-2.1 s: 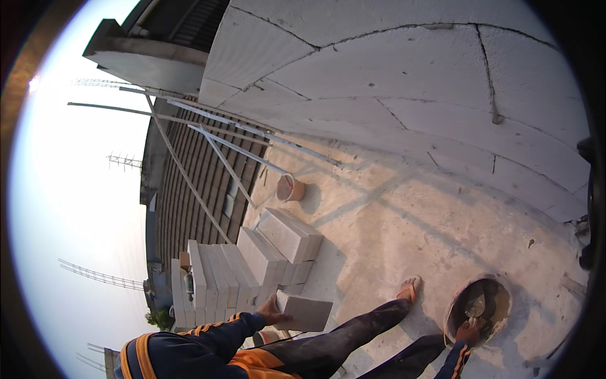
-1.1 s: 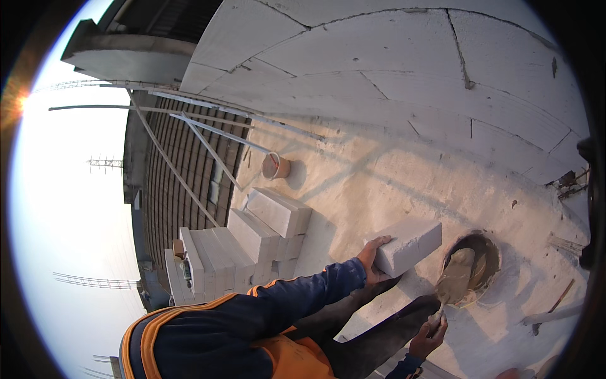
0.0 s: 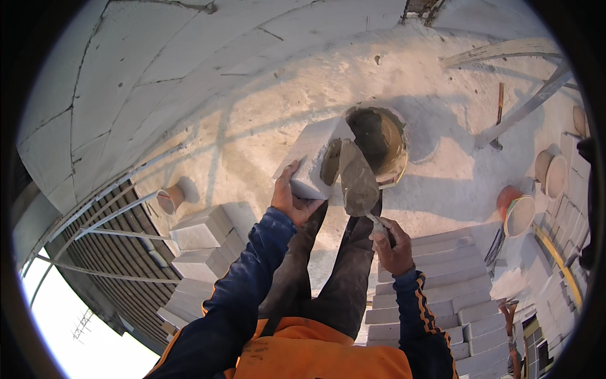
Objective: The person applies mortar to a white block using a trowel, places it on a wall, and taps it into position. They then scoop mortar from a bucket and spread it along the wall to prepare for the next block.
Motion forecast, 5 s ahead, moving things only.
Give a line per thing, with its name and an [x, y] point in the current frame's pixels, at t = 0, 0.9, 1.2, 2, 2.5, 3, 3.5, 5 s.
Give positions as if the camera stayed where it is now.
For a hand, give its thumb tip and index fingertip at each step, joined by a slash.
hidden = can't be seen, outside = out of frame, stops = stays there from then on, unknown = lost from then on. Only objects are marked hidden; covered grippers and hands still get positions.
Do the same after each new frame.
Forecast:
small white concrete block: [315, 158] [315, 161] [308, 154] [315, 159] [304, 176] [305, 165] [309, 171] [307, 199]
metal mortar trowel: [359, 184] [332, 195] [362, 202] [341, 199] [363, 173] [308, 224] [339, 193] [387, 145]
left hand: [294, 162]/[305, 166] [286, 167]/[304, 170] [277, 162]/[298, 166] [282, 163]/[304, 167] [277, 183]/[291, 184] [281, 178]/[297, 177] [288, 179]/[304, 184] [280, 213]/[292, 213]
right hand: [377, 235]/[377, 223] [364, 236]/[357, 231] [381, 243]/[383, 231] [368, 244]/[372, 232] [390, 208]/[379, 213] [352, 249]/[347, 253] [374, 221]/[362, 228] [388, 166]/[392, 158]

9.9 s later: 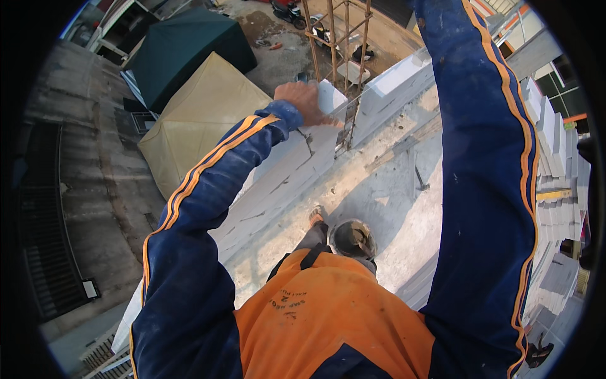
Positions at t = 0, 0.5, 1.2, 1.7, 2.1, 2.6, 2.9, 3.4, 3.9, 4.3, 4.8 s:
small white concrete block: [328, 109] [326, 107] [326, 106] [329, 107] [332, 109] [327, 112] [325, 117] [310, 114] [303, 111] [317, 119] [321, 109]
claw hammer with light wooden handle: hidden hidden hidden hidden hidden hidden [447, 368] [447, 368] [446, 346] [441, 315] [422, 239]
left hand: [338, 129]/[308, 97] [337, 126]/[307, 94] [330, 120]/[306, 92] [331, 121]/[309, 91] [328, 128]/[333, 94] [314, 130]/[330, 94] [308, 124]/[324, 90] [296, 107]/[304, 79] [286, 122]/[281, 88] [311, 131]/[299, 92] [326, 108]/[292, 102]

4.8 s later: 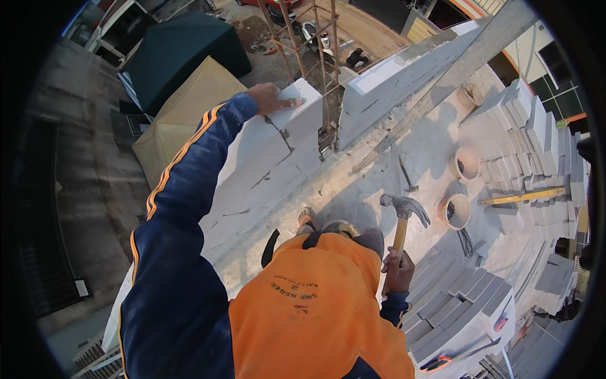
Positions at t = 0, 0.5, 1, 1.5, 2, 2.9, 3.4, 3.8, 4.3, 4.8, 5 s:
claw hammer with light wooden handle: [401, 232] [367, 123] [359, 110] [361, 107] [360, 106] [357, 104] [359, 103] [365, 106] [355, 104] [371, 113] [375, 129]
left hand: [302, 104]/[272, 100] [301, 111]/[270, 120] [302, 112]/[272, 121] [301, 114]/[273, 119] [302, 112]/[271, 120] [300, 114]/[272, 118] [299, 114]/[275, 103] [293, 132]/[291, 101] [292, 130]/[292, 103] [301, 128]/[290, 101] [300, 132]/[290, 103]
right hand: [394, 250]/[389, 254] [375, 140]/[374, 131] [375, 124]/[368, 119] [376, 124]/[372, 119] [374, 124]/[369, 118] [374, 125]/[368, 119] [376, 123]/[372, 114] [381, 126]/[376, 118] [372, 127]/[368, 118] [383, 137]/[380, 128] [384, 153]/[382, 143]

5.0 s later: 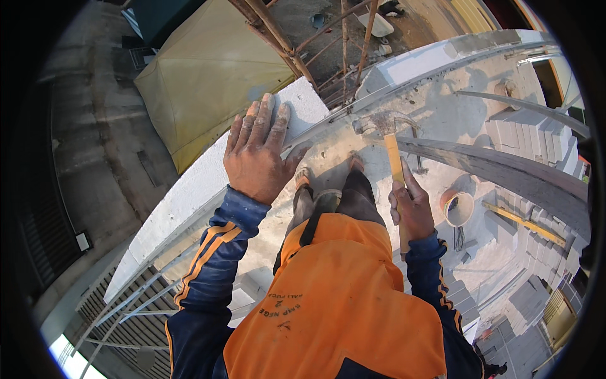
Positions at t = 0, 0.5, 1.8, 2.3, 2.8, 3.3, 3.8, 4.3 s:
small white concrete block: [301, 109] [298, 122] stops
claw hammer with light wooden handle: [395, 163] [379, 191] [359, 167] [372, 265] [410, 352] [425, 345] [430, 349] [430, 349]
left hand: [296, 146]/[285, 108] [289, 157]/[273, 119] [301, 152]/[279, 117] [299, 155]/[279, 113] [273, 133]/[274, 91] [255, 107]/[241, 93] [285, 129]/[270, 109] [334, 282]/[323, 272]
right hand: [397, 185]/[399, 163] [381, 201]/[385, 177] [397, 183]/[404, 160] [371, 261]/[371, 258] [395, 326]/[400, 330] [412, 336]/[415, 338] [424, 306]/[432, 308] [381, 239]/[380, 235]

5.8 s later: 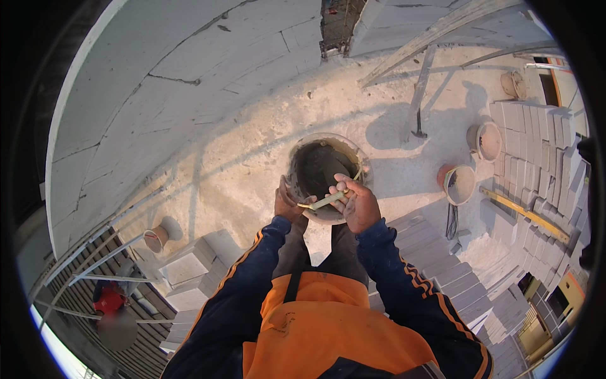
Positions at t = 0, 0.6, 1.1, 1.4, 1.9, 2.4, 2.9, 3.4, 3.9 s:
metal mortar trowel: [339, 182] [374, 198] [470, 192] [524, 197] [526, 171] [536, 123] [531, 120] [531, 112] [553, 78]
mortar bucket with yellow handle: [326, 175] [385, 199] [464, 184] [505, 200] [532, 161] [536, 117] [536, 104] [520, 89] [525, 84]
left hand: [313, 201]/[280, 181] [380, 212]/[370, 212] [483, 203]/[484, 194] [518, 209]/[524, 204] [541, 163]/[543, 156] [553, 130]/[554, 127] [558, 128]/[557, 126] [541, 126]/[542, 123] [540, 118]/[542, 122]
right hand: [349, 178]/[337, 180] [362, 235]/[379, 213] [458, 231]/[467, 220] [510, 223]/[515, 214] [518, 193]/[521, 181] [538, 141]/[537, 131] [538, 129]/[535, 120] [550, 124]/[538, 114] unknown

